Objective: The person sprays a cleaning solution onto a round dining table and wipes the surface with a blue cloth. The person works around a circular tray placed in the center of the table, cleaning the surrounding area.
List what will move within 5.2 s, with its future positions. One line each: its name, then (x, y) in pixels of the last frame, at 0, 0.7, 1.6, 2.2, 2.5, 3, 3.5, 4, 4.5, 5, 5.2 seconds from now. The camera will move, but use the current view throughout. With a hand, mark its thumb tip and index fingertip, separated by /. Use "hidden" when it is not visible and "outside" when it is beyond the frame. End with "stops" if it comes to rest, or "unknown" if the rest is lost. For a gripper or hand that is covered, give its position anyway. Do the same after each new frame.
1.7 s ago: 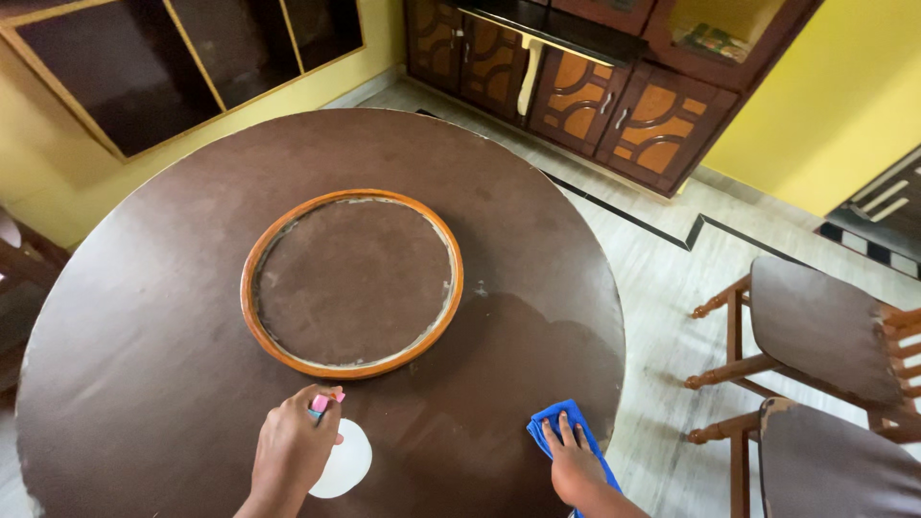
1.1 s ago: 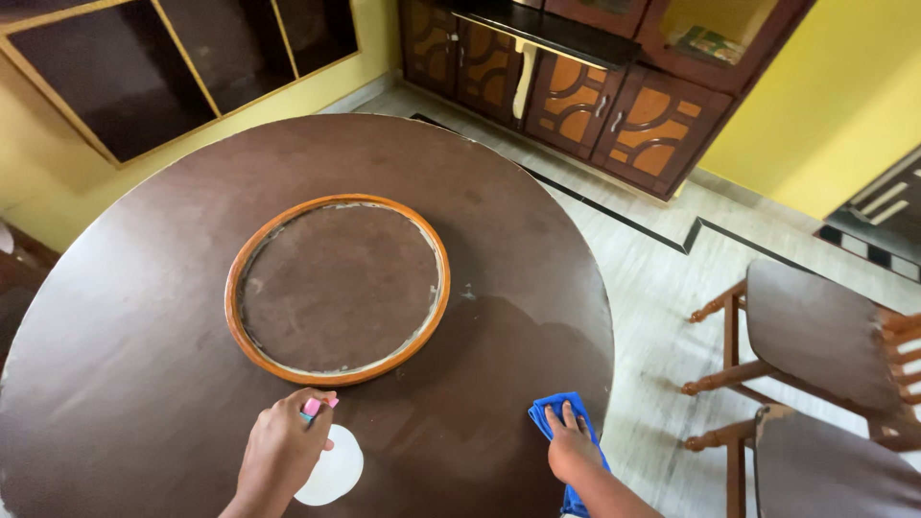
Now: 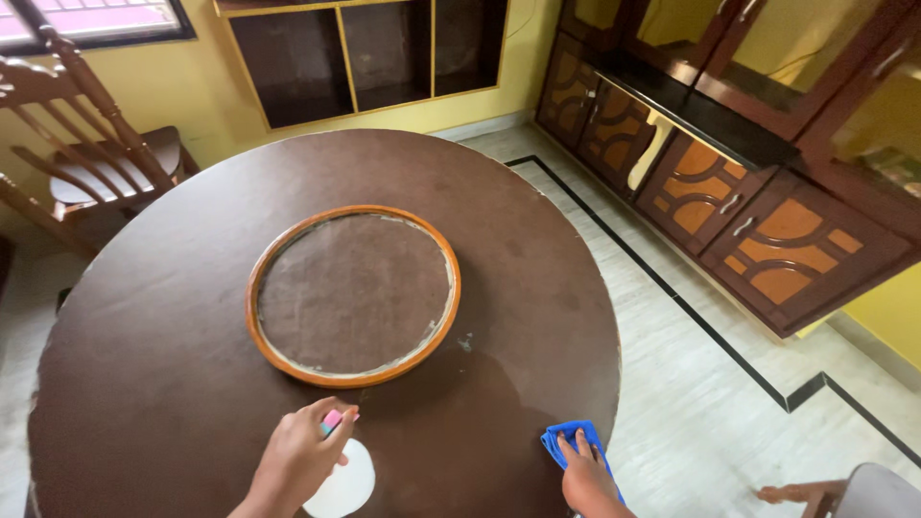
white spray bottle with pink and teal trigger: (340, 466) (329, 469) (368, 463) (379, 461) (385, 462) (391, 469) (401, 471) (413, 447) (412, 403) (411, 405) (421, 400)
blue cloth: (580, 458) (574, 450) (573, 453) (576, 457) (577, 459) (578, 459) (579, 460) (578, 459) (578, 458) (573, 459) (556, 467)
left hand: (351, 415)/(350, 419) (317, 498)/(302, 437) (416, 410)/(413, 414) (433, 386)/(418, 407) (446, 397)/(429, 413) (465, 419)/(446, 430) (486, 431)/(467, 437) (463, 393)/(455, 394) (428, 413)/(412, 353) (409, 345)/(401, 340) (433, 351)/(413, 342)
right hand: (575, 474)/(562, 435) (573, 470)/(558, 432) (575, 474)/(556, 433) (577, 476)/(556, 433) (577, 476)/(556, 433) (579, 477)/(556, 433) (579, 476)/(555, 433) (578, 475)/(556, 431) (578, 474)/(555, 430) (570, 476)/(547, 433) (552, 484)/(523, 444)

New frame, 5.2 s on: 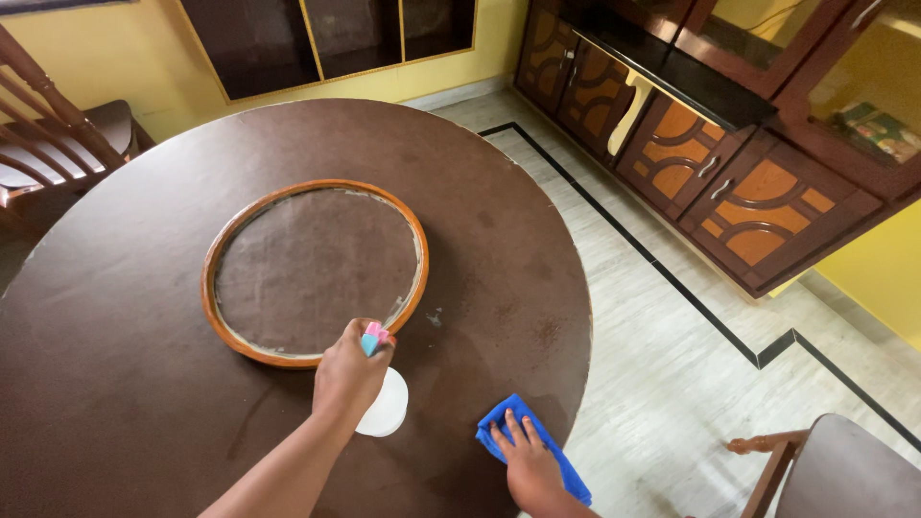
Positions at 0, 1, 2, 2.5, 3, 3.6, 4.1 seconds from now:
white spray bottle with pink and teal trigger: (378, 387) (340, 385) (339, 391) (332, 391) (339, 386) (338, 408) (336, 407)
blue cloth: (527, 446) (562, 419) (488, 464) (540, 448) (562, 404) (569, 371) (516, 390)
left hand: (389, 337)/(369, 327) (357, 333)/(351, 339) (351, 338)/(353, 342) (344, 346)/(348, 344) (341, 344)/(346, 341) (333, 361)/(338, 359) (330, 362)/(337, 361)
right hand: (522, 463)/(494, 424) (555, 425)/(540, 388) (479, 483)/(456, 443) (539, 463)/(517, 422) (565, 417)/(538, 382) (567, 372)/(544, 345) (518, 401)/(483, 384)

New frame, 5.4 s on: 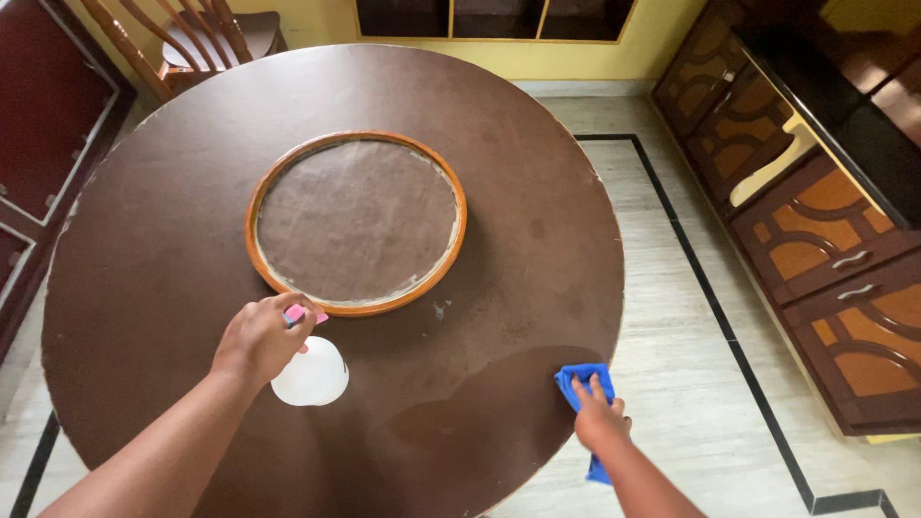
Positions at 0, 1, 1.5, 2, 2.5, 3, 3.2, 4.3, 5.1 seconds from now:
white spray bottle with pink and teal trigger: (308, 360) (310, 358) (308, 357) (306, 359) (306, 358) (306, 352) (304, 349) (303, 342) (307, 340)
blue cloth: (593, 407) (598, 388) (539, 386) (477, 426) (456, 418) (437, 358) (437, 344) (494, 324) (500, 335)
right hand: (592, 418)/(575, 379) (595, 390)/(584, 352) (536, 396)/(516, 359) (470, 450)/(436, 426) (446, 447)/(409, 421) (429, 374)/(396, 346) (428, 354)/(398, 326) (485, 336)/(467, 298) (491, 345)/(470, 311)

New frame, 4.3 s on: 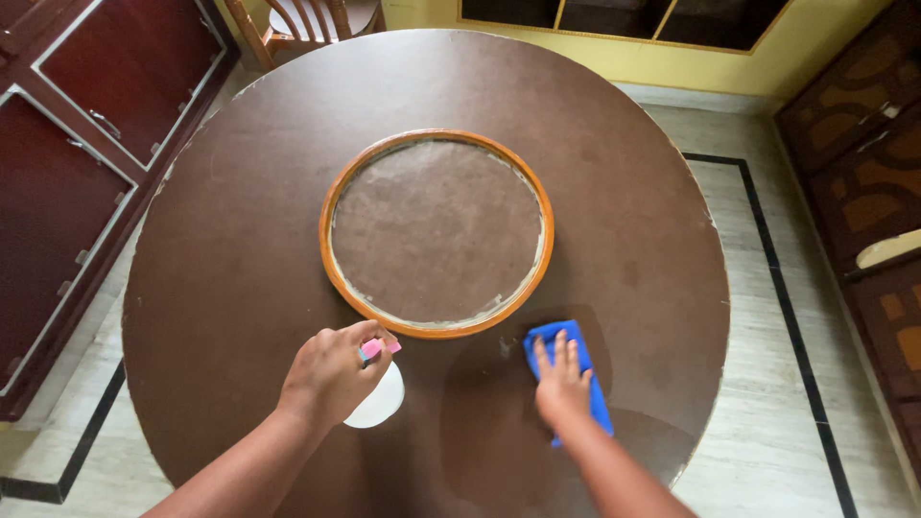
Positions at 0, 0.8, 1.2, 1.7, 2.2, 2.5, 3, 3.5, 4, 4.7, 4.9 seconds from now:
white spray bottle with pink and teal trigger: (373, 384) (377, 384) (379, 385) (382, 397) (380, 403) (368, 404) (364, 396) (360, 404) (390, 406) (434, 420) (440, 429)
blue cloth: (566, 374) (570, 389) (638, 402) (683, 456) (600, 483) (554, 503) outside outside (619, 508) (681, 456) (683, 443)
left hand: (386, 347)/(390, 345) (385, 346)/(392, 344) (386, 347)/(393, 343) (388, 355)/(395, 352) (393, 358)/(397, 355) (388, 358)/(394, 356) (393, 361)/(398, 353) (395, 369)/(402, 362) (412, 370)/(420, 362) (441, 372)/(437, 365) (444, 384)/(446, 377)
right hand: (553, 385)/(540, 339) (558, 397)/(542, 354) (625, 404)/(622, 359) (673, 457)/(674, 405) (591, 495)/(570, 443) outside/(517, 473) outside/(531, 514) outside/(569, 499) (608, 517)/(614, 464) (673, 466)/(664, 414) (675, 453)/(667, 401)

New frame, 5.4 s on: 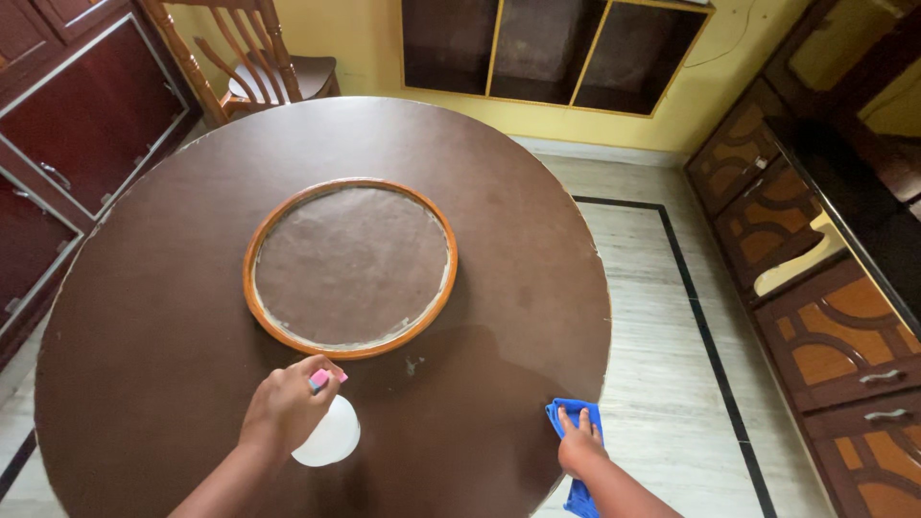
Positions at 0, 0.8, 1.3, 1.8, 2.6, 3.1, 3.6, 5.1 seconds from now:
white spray bottle with pink and teal trigger: (325, 419) (307, 416) (314, 423) (341, 423) (350, 417) (348, 420) (344, 421) (335, 415)
blue cloth: (578, 442) (543, 455) (570, 400) (586, 357) (534, 388) (549, 378) (584, 353) (552, 335)
left hand: (332, 378)/(336, 376) (320, 377)/(323, 375) (304, 376)/(311, 383) (326, 372)/(324, 383) (330, 371)/(334, 379) (330, 372)/(331, 380) (330, 372)/(330, 383) (319, 371)/(323, 377)
right hand: (571, 452)/(561, 407) (540, 467)/(528, 418) (573, 411)/(549, 369) (594, 366)/(563, 331) (540, 410)/(497, 392) (555, 395)/(513, 383) (589, 363)/(561, 328) (556, 341)/(524, 316)

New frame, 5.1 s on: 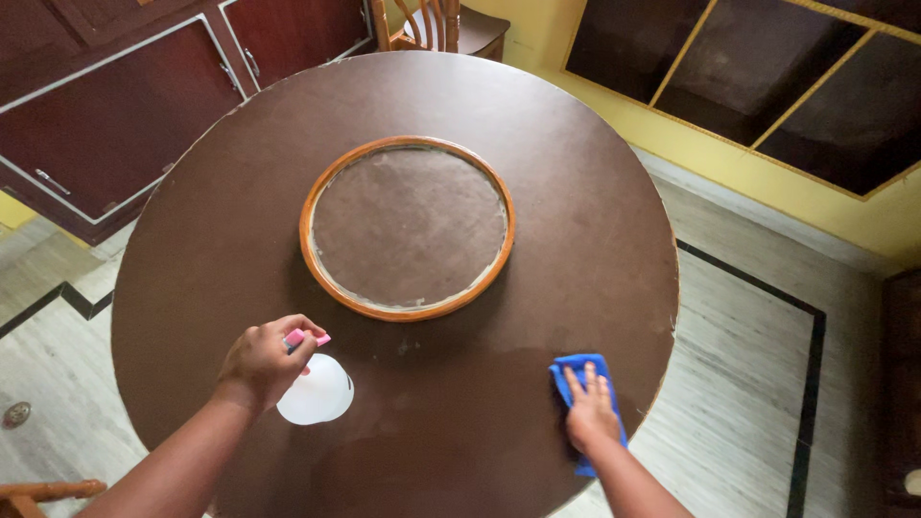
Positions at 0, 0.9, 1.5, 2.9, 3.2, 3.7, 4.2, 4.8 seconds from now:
white spray bottle with pink and teal trigger: (312, 380) (319, 373) (320, 372) (322, 366) (319, 365) (320, 374) (321, 380) (332, 376)
blue cloth: (587, 403) (549, 370) (461, 390) (574, 349) (609, 371) (628, 425) (589, 448) (579, 454)
left hand: (315, 333)/(321, 339) (329, 332)/(330, 337) (333, 333)/(332, 336) (333, 326)/(332, 331) (331, 325)/(331, 333) (326, 328)/(330, 334) (324, 330)/(330, 338) (342, 335)/(345, 337)
right hand: (588, 412)/(566, 368) (546, 378)/(525, 339) (446, 405)/(426, 369) (569, 352)/(563, 311) (603, 376)/(602, 330) (618, 432)/(622, 381) (587, 470)/(574, 425) (578, 459)/(571, 432)

